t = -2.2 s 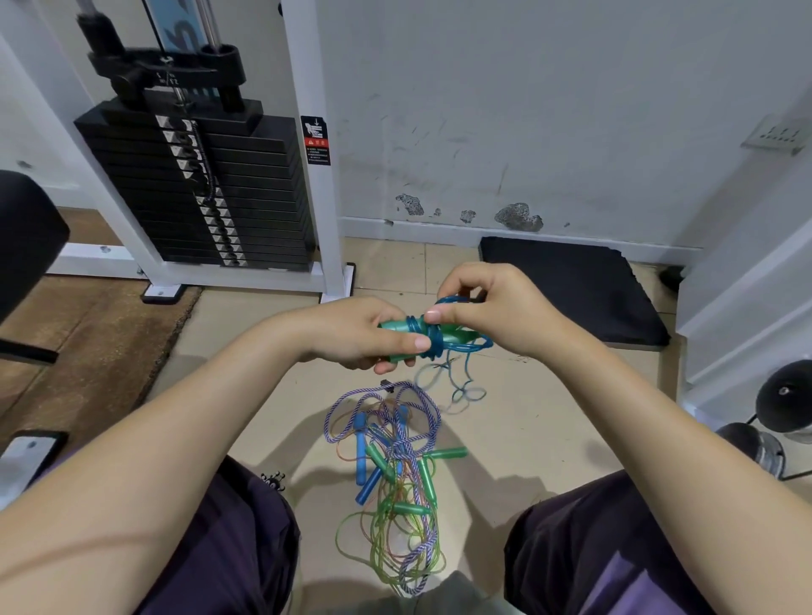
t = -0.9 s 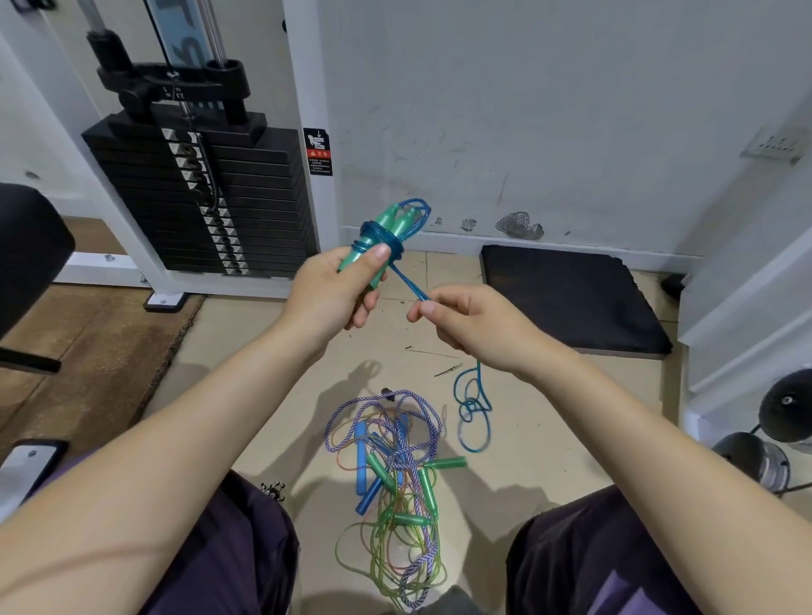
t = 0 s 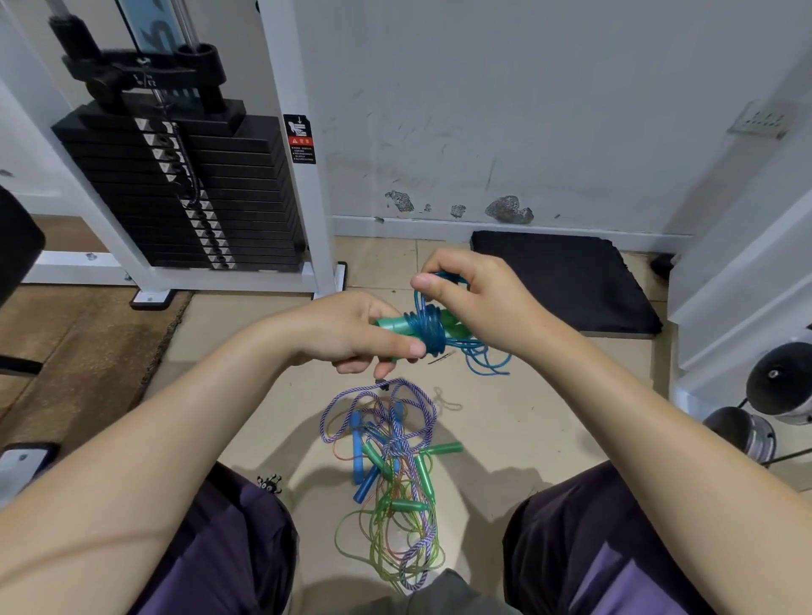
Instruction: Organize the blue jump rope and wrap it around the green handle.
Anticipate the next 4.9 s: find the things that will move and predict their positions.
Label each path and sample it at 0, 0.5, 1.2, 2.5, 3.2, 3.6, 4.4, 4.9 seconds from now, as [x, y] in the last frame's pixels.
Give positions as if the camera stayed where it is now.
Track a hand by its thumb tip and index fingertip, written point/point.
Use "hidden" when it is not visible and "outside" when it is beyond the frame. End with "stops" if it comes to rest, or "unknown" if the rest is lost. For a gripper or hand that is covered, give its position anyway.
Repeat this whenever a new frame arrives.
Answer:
blue jump rope with green handles: [431, 330] [427, 327] [409, 274] [417, 346] [342, 240] [326, 239] [387, 257] [340, 235]
left hand: [425, 351]/[409, 362] [437, 310]/[405, 350] [401, 269]/[388, 303] [430, 332]/[405, 355] [339, 219]/[339, 268] [326, 229]/[330, 250] [382, 247]/[391, 260] [337, 224]/[350, 235]
right hand: [415, 278]/[425, 294] [402, 274]/[418, 295] [423, 259]/[405, 274] [400, 319]/[447, 286] [413, 292]/[413, 314] [428, 298]/[421, 319] [411, 292]/[405, 306] [410, 350]/[414, 338]

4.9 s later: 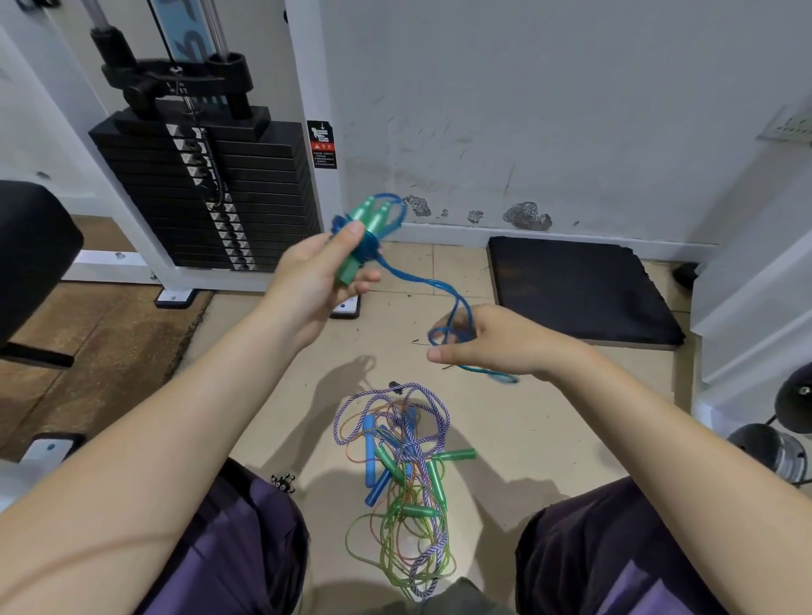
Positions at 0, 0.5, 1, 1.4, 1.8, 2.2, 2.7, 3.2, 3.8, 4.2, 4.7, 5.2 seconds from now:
blue jump rope with green handles: [362, 240] [394, 258] [405, 267] [395, 258] [415, 314] [416, 312] [380, 263] [377, 258] [369, 252] [416, 314] [421, 334] [415, 307]
left hand: [359, 228]/[371, 239] [400, 255]/[399, 258] [412, 264]/[414, 266] [401, 251]/[401, 255] [431, 316]/[424, 320] [429, 294]/[427, 296] [382, 245]/[380, 252] [374, 233]/[377, 244] [366, 231]/[366, 236] [427, 306]/[430, 292] [441, 347]/[431, 323] [429, 329]/[442, 269]
right hand: [428, 355]/[432, 343] [423, 308]/[460, 263] [422, 316]/[438, 305] [432, 299]/[435, 321] [444, 306]/[449, 304] [438, 298]/[441, 297] [435, 304]/[438, 307] [427, 312]/[432, 327] [409, 305]/[417, 308] [436, 296]/[432, 294] [431, 324]/[457, 304] [431, 300]/[434, 293]

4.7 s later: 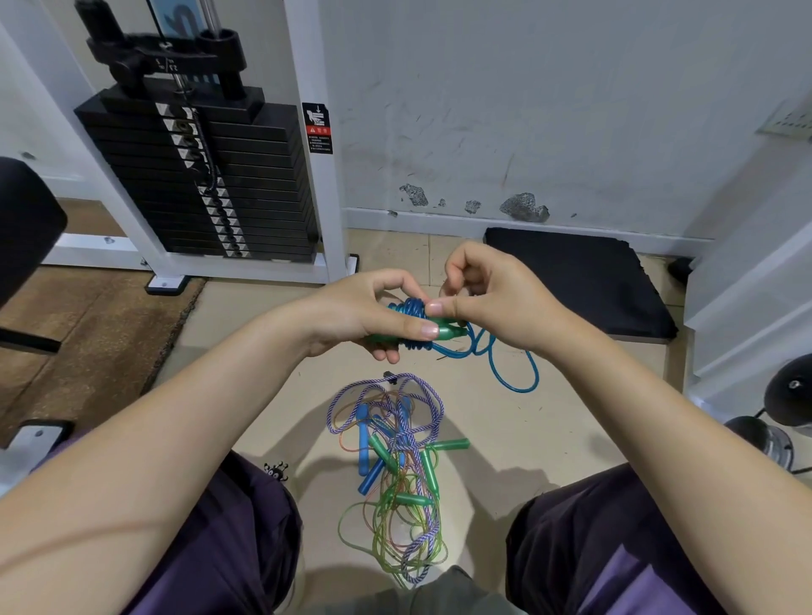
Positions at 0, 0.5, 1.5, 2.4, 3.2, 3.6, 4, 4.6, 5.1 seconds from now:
blue jump rope with green handles: [417, 322] [411, 295] [367, 235] [363, 241] [407, 275] [383, 246] [411, 281] [427, 318] [410, 309]
left hand: [438, 336]/[427, 311] [425, 317]/[439, 256] [372, 227]/[362, 218] [380, 250]/[367, 229] [419, 268]/[420, 273] [380, 226]/[390, 235] [420, 271]/[423, 271] [455, 319]/[447, 316] [438, 305]/[430, 301]
right hand: [427, 312]/[454, 292] [428, 288]/[431, 281] [446, 318]/[428, 315] [427, 299]/[436, 313] [464, 238]/[453, 248] [429, 278]/[419, 290] [448, 262]/[432, 261] [434, 278]/[438, 291] [443, 272]/[452, 289]

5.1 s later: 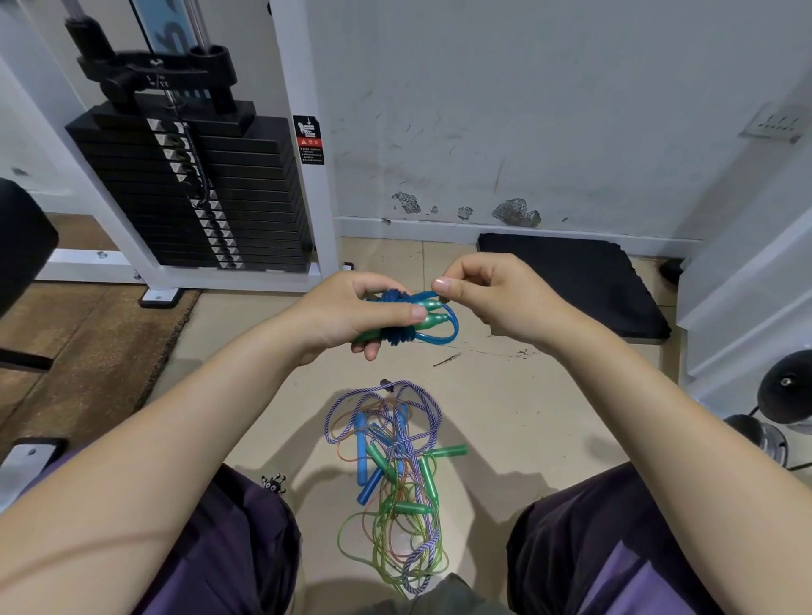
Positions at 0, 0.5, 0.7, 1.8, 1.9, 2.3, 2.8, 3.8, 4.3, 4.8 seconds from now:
blue jump rope with green handles: [402, 318] [388, 299] [394, 305] [399, 286] [395, 285] [401, 326] [399, 364] [379, 333] [376, 324] [392, 265]
left hand: [430, 313]/[422, 309] [410, 285]/[398, 293] [417, 294]/[405, 299] [407, 269]/[411, 279] [402, 261]/[405, 276] [429, 317]/[409, 316] [455, 336]/[446, 338] [432, 331]/[409, 330] [414, 324]/[402, 319] [406, 264]/[395, 268]
right hand: [434, 281]/[444, 297] [443, 329]/[446, 322] [443, 306]/[444, 295] [436, 288]/[450, 294] [442, 291]/[453, 292] [479, 251]/[485, 254] [435, 264]/[446, 270] [442, 313]/[459, 315] [469, 267]/[478, 282] [479, 226]/[490, 236]

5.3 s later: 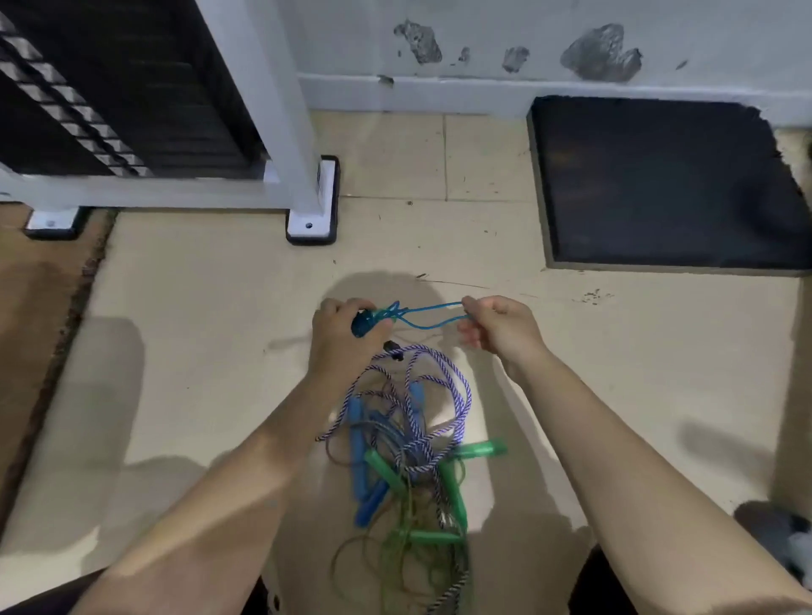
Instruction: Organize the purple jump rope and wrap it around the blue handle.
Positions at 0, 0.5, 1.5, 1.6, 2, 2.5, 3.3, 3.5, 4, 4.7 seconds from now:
blue jump rope with green handles: [372, 320] [387, 310] stops
purple striped jump rope with blue handles: [409, 412] [410, 404] [442, 387] hidden hidden hidden [586, 406] hidden [525, 411] [626, 610]
green jump rope with green handles: [415, 543] [415, 543] outside hidden hidden hidden outside hidden outside outside
left hand: [389, 324]/[377, 310] [391, 362]/[366, 350] outside/[332, 535] unknown
right hand: [464, 301]/[467, 314] [429, 359]/[443, 353] unknown

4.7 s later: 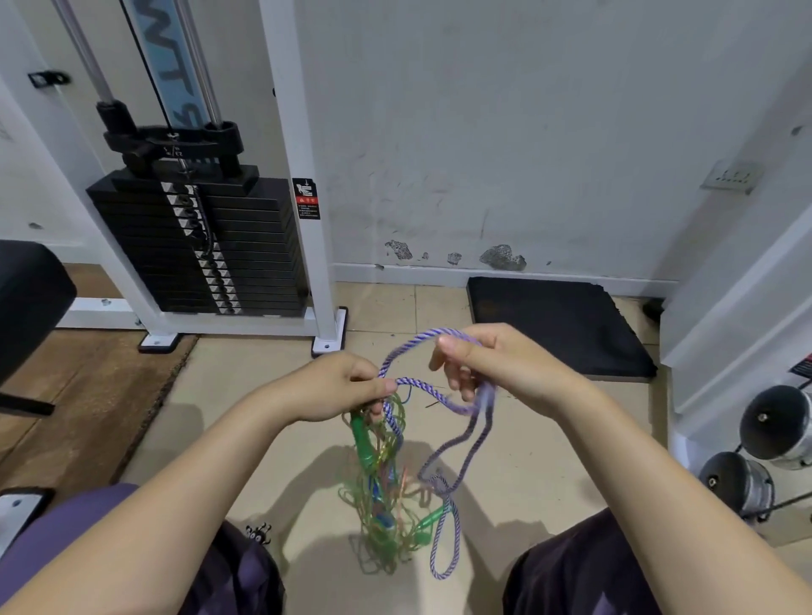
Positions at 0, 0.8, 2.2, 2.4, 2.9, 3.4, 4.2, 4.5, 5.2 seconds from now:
purple striped jump rope with blue handles: [425, 361] [404, 380] [403, 329] [398, 394] [404, 375] [398, 367] [395, 361] [391, 360] [396, 349]
green jump rope with green handles: [377, 488] [367, 506] [361, 526] [367, 531] [380, 519] [358, 526] [372, 541] [376, 537] [371, 547]
orange jump rope with dark blue handles: [384, 498] [362, 526] [348, 526] [377, 525] [366, 522] [345, 519] [353, 522] [345, 527] [335, 521]
left hand: [398, 384]/[379, 412] [404, 397]/[384, 403] [381, 409]/[370, 430] [411, 399]/[399, 418] [408, 397]/[405, 398] [413, 391]/[405, 383] [409, 396]/[386, 368] [402, 384]/[397, 377] [394, 394]/[385, 378]
right hand: [435, 338]/[433, 370] [411, 395]/[416, 397] [447, 311]/[449, 340] [408, 368]/[416, 375] [414, 349]/[424, 366] [412, 347]/[413, 371] [440, 317]/[435, 342] [430, 331]/[429, 358] [452, 311]/[445, 333]

